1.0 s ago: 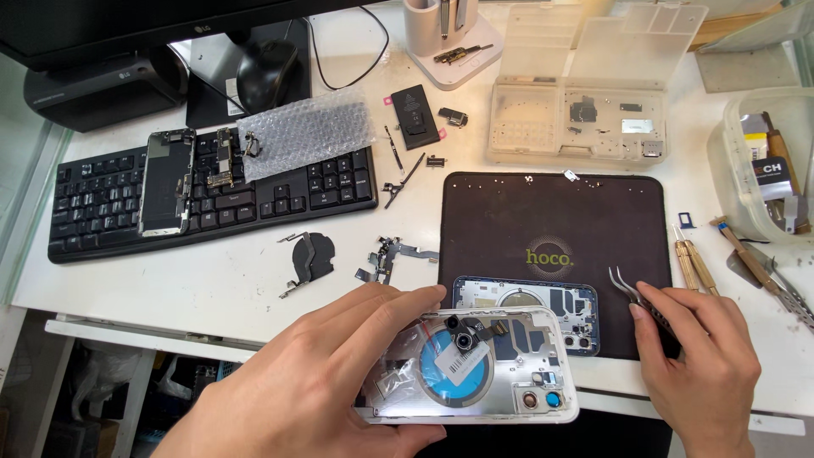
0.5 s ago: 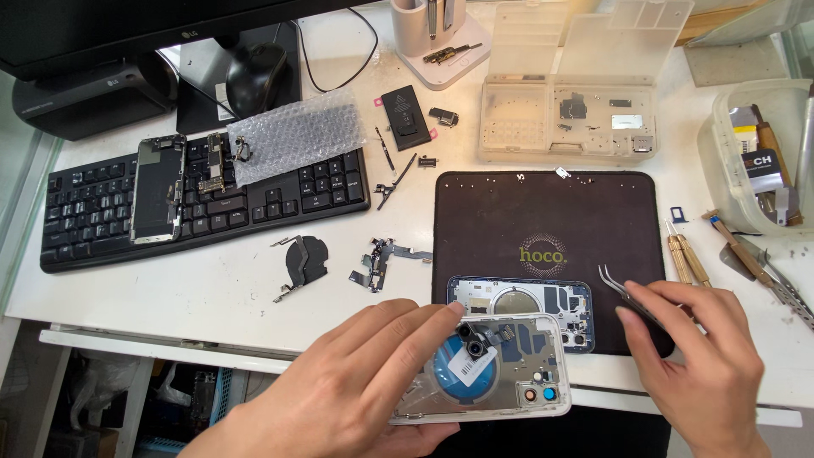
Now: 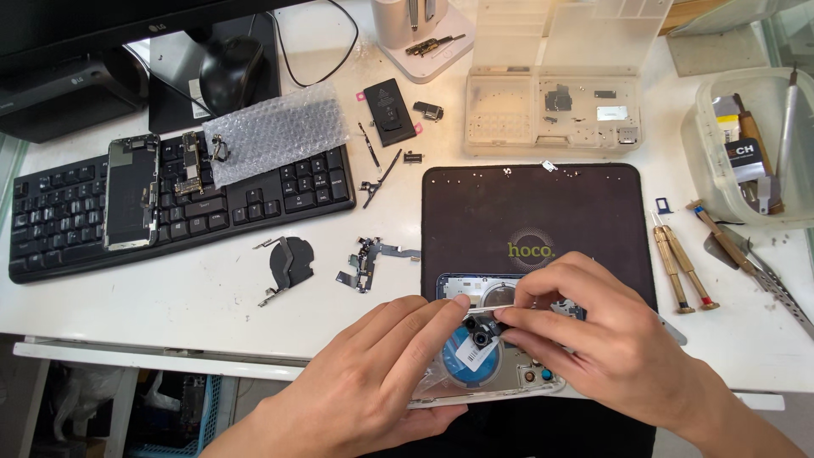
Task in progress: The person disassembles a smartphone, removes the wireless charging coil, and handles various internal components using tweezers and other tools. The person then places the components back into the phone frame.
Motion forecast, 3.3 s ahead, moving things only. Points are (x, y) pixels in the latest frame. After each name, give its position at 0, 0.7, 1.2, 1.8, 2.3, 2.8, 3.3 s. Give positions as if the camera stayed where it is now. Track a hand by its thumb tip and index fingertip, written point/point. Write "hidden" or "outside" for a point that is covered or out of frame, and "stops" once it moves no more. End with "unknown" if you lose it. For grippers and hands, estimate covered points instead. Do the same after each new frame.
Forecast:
white phone housing with blue disc: (481, 358) (420, 339) (353, 308) (378, 325) (404, 347) (385, 319) (391, 322)
black dual camera module: (481, 331) (438, 325) (286, 136) stops
blue phone frame: (499, 295) (499, 295) (499, 295) (499, 295) (499, 295) (522, 302) (534, 297)
left hand: (455, 414)/(453, 299) (412, 391)/(387, 275) (349, 358)/(309, 261) (369, 382)/(337, 275) (392, 399)/(357, 293) (374, 362)/(338, 268) (380, 366)/(363, 283)
right hand: (509, 344)/(505, 312) (467, 336)/(461, 315) (310, 145)/(314, 132) (440, 244)/(427, 223) (539, 357)/(533, 266) (546, 350)/(549, 260) (555, 344)/(559, 256)

